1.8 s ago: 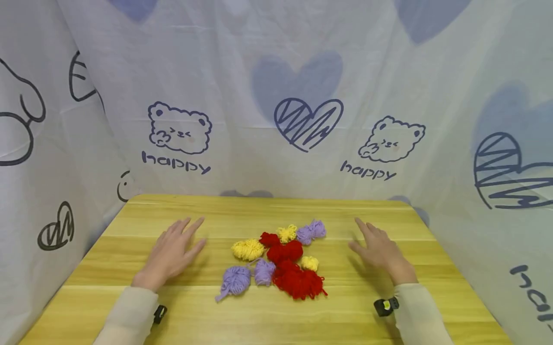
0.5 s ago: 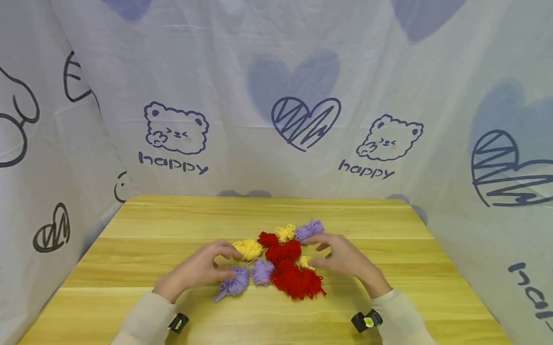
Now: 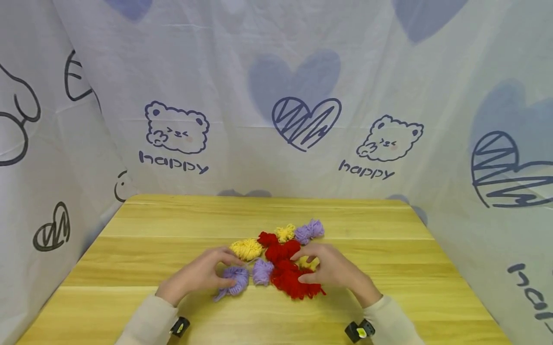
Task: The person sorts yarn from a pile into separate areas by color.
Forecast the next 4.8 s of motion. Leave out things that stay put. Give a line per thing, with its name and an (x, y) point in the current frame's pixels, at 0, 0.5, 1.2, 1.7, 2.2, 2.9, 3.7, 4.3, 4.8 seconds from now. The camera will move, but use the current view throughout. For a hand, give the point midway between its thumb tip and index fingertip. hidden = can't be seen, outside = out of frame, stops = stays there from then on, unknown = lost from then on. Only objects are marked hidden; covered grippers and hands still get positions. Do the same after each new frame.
large red yarn bundle: (296, 281) (296, 281) (294, 282) (292, 283) (293, 282) (299, 279) (313, 258) (329, 250) (342, 246)
right hand: (292, 265) (289, 274) (288, 278) (286, 282) (286, 280) (291, 273) (304, 253) (322, 246) (334, 241)

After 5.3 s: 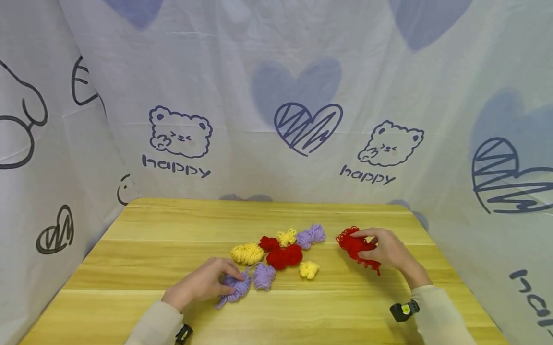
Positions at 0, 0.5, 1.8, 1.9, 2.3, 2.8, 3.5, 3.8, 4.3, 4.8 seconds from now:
large red yarn bundle: (358, 248) (372, 247) (398, 247) (399, 247) (405, 249) stops
right hand: (349, 242) (362, 242) (387, 240) (388, 240) (393, 241) stops

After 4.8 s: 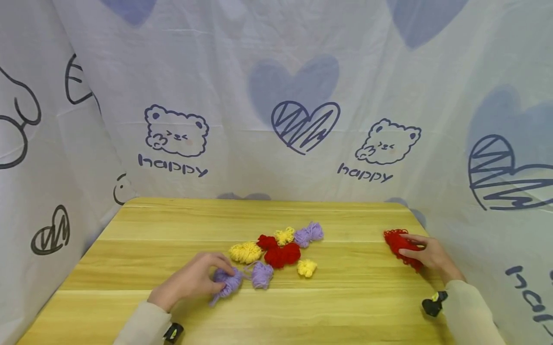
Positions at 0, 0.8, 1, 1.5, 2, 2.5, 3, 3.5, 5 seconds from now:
large purple yarn ball with tail: (228, 281) (209, 279) (206, 278) (202, 273) (186, 258) (167, 254) (153, 250) (145, 247) (142, 248)
left hand: (231, 276) (215, 274) (212, 274) (208, 269) (191, 255) (174, 252) (160, 247) (153, 243) (147, 243)

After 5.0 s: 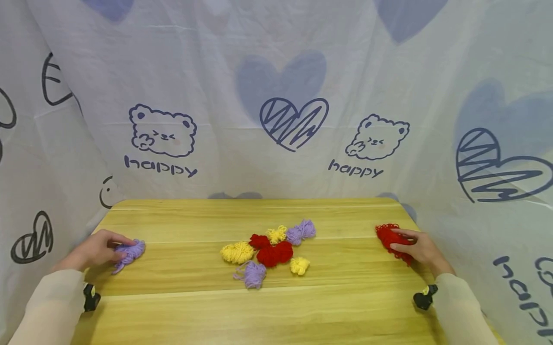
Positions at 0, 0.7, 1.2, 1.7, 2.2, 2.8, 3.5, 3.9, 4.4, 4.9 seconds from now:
left hand: (135, 246) (136, 247) (140, 241) (169, 233) (199, 238) (224, 244) (239, 247) (240, 249) stops

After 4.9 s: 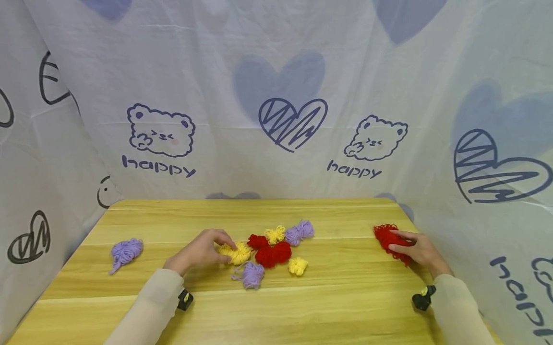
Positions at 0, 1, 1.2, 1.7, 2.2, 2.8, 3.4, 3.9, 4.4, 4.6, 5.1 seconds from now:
large yellow yarn bundle: (235, 253) (228, 239) (227, 234) (227, 224) (229, 220) (232, 218) (236, 218) stops
left hand: (235, 251) (229, 237) (228, 233) (228, 224) (229, 220) (232, 218) (236, 217) (237, 217) (237, 217) (238, 215) (246, 230)

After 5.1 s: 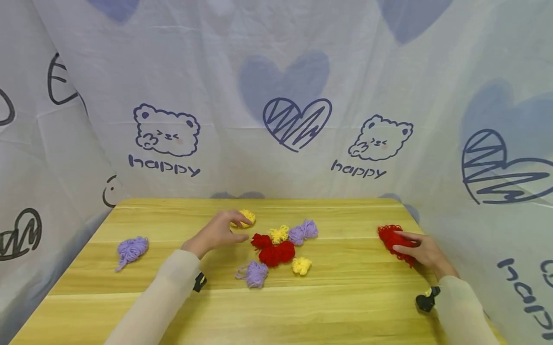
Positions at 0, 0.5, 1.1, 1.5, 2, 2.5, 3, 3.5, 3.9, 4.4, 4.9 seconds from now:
small purple yarn ball: (257, 274) (257, 274) (257, 275) (256, 275) (253, 275) (238, 269) (221, 262) (202, 254) (189, 251) (174, 247) (167, 246)
left hand: (250, 229) (258, 251) (262, 270) (261, 273) (259, 273) (243, 268) (226, 262) (207, 254) (194, 250) (182, 247) (176, 247)

